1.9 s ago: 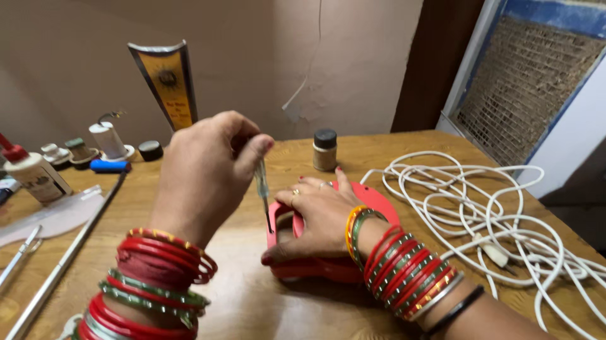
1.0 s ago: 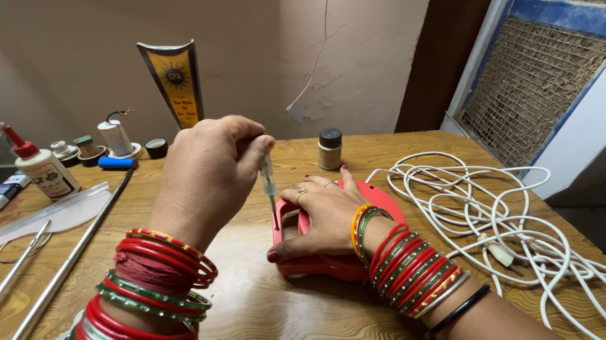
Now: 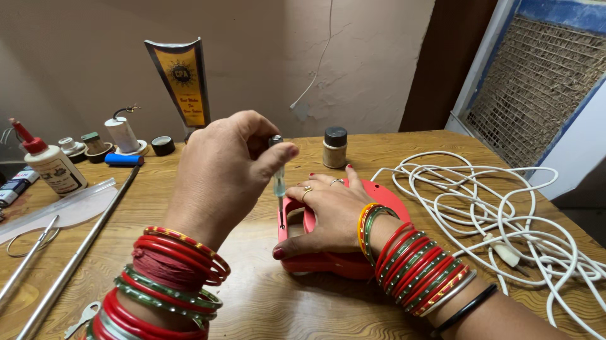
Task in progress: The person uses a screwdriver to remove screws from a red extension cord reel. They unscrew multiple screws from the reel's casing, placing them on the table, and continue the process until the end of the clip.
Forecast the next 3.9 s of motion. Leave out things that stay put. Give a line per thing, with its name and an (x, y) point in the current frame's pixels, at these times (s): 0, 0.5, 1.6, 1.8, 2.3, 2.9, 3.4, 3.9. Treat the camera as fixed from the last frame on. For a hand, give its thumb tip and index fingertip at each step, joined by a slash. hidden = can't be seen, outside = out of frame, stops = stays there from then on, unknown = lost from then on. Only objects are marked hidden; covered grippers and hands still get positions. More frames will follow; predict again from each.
small clear-handled screwdriver: (279, 181) (278, 188) (278, 200) (271, 179) (278, 188) (276, 187) (267, 181) (272, 181)
left hand: (291, 147)/(268, 141) (292, 144)/(278, 143) (274, 140)/(275, 126) (274, 137)/(265, 135) (288, 140)/(277, 135) (294, 146)/(259, 151) (280, 141)/(257, 127) (282, 150)/(260, 138)

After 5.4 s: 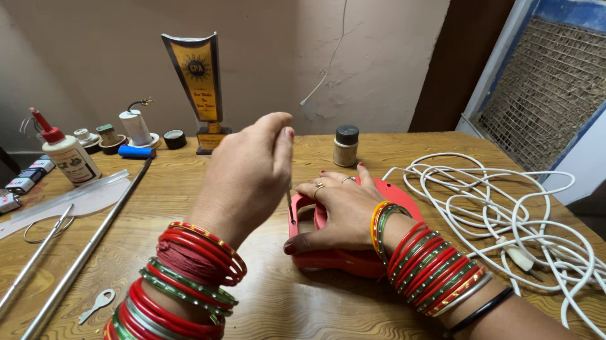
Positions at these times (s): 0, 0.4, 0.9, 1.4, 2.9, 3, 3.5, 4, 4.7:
small clear-handled screwdriver: (289, 191) (282, 182) (285, 179) (289, 177) (286, 179) (285, 179) (264, 160) stops
red extension cord reel: (356, 227) (356, 226) (355, 227) (355, 226) (355, 227) (355, 226) (351, 226) (358, 221) (336, 242)
left hand: (291, 127)/(289, 122) (287, 127)/(270, 143) (299, 141)/(278, 134) (294, 141)/(292, 110) (300, 149)/(278, 138) (306, 152)/(269, 153) (280, 121)/(247, 140) (271, 124)/(255, 142) (263, 121)/(254, 125)
right hand: (289, 252)/(301, 193) (292, 251)/(301, 190) (288, 253)/(299, 191) (290, 253)/(299, 205) (291, 252)/(299, 192) (290, 253)/(299, 189) (288, 237)/(297, 182) (389, 266)/(365, 177) (354, 278)/(344, 188)

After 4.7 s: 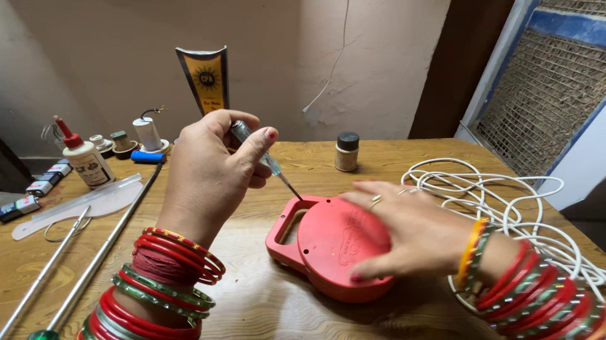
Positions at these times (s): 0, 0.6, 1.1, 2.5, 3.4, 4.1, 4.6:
small clear-handled screwdriver: (271, 163) (266, 166) (279, 183) (294, 197) (292, 196) (299, 201) (300, 195)
left hand: (271, 129)/(262, 132) (265, 132)/(257, 127) (292, 150)/(271, 146) (311, 171)/(294, 158) (301, 173)/(297, 158) (308, 163)/(305, 135) (310, 164)/(309, 149)
right hand: (356, 278)/(346, 193) (317, 297)/(331, 212) (310, 273)/(319, 198) (304, 278)/(313, 194) stops

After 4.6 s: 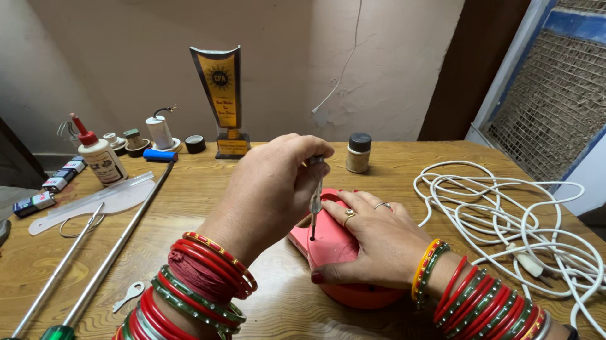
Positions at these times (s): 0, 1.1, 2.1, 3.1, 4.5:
small clear-handled screwdriver: (315, 197) (314, 229) (316, 212) (321, 197) (313, 229)
left hand: (326, 166)/(325, 152) (339, 165)/(333, 152) (324, 156)/(324, 147) (323, 162)/(335, 151) (338, 158)/(332, 154)

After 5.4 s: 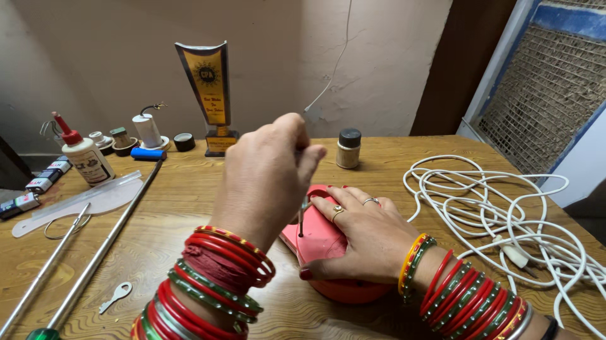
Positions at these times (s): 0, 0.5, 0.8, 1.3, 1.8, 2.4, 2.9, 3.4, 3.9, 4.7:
small clear-handled screwdriver: (303, 201) (301, 208) (302, 194) (305, 194) (302, 232) (301, 210) (302, 232) (302, 226) (301, 219) (306, 179)
left hand: (323, 145)/(300, 148) (308, 157)/(302, 144) (303, 158)/(301, 148) (310, 154)/(303, 149) (312, 151)/(303, 157) (301, 155)/(292, 160) (311, 151)/(298, 166) (323, 154)/(303, 162) (314, 157)/(309, 146) (325, 167)/(310, 150)

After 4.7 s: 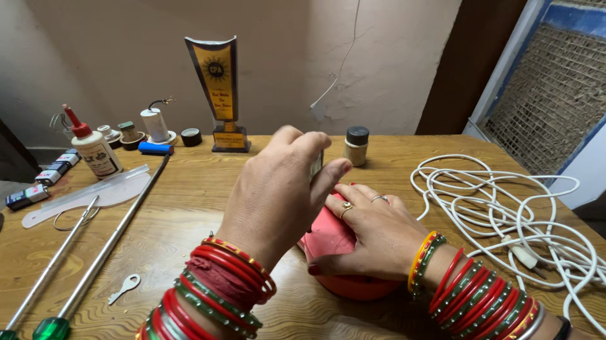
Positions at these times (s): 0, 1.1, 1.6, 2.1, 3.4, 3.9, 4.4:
small clear-handled screwdriver: (315, 175) (313, 209) (309, 193) (307, 201) hidden (310, 226) (306, 224)
left hand: (335, 163)/(321, 146) (325, 160)/(332, 143) (319, 160)/(326, 142) (317, 161)/(311, 143) (319, 179)/(320, 159) (321, 159)/(303, 164) (317, 163)/(289, 171)

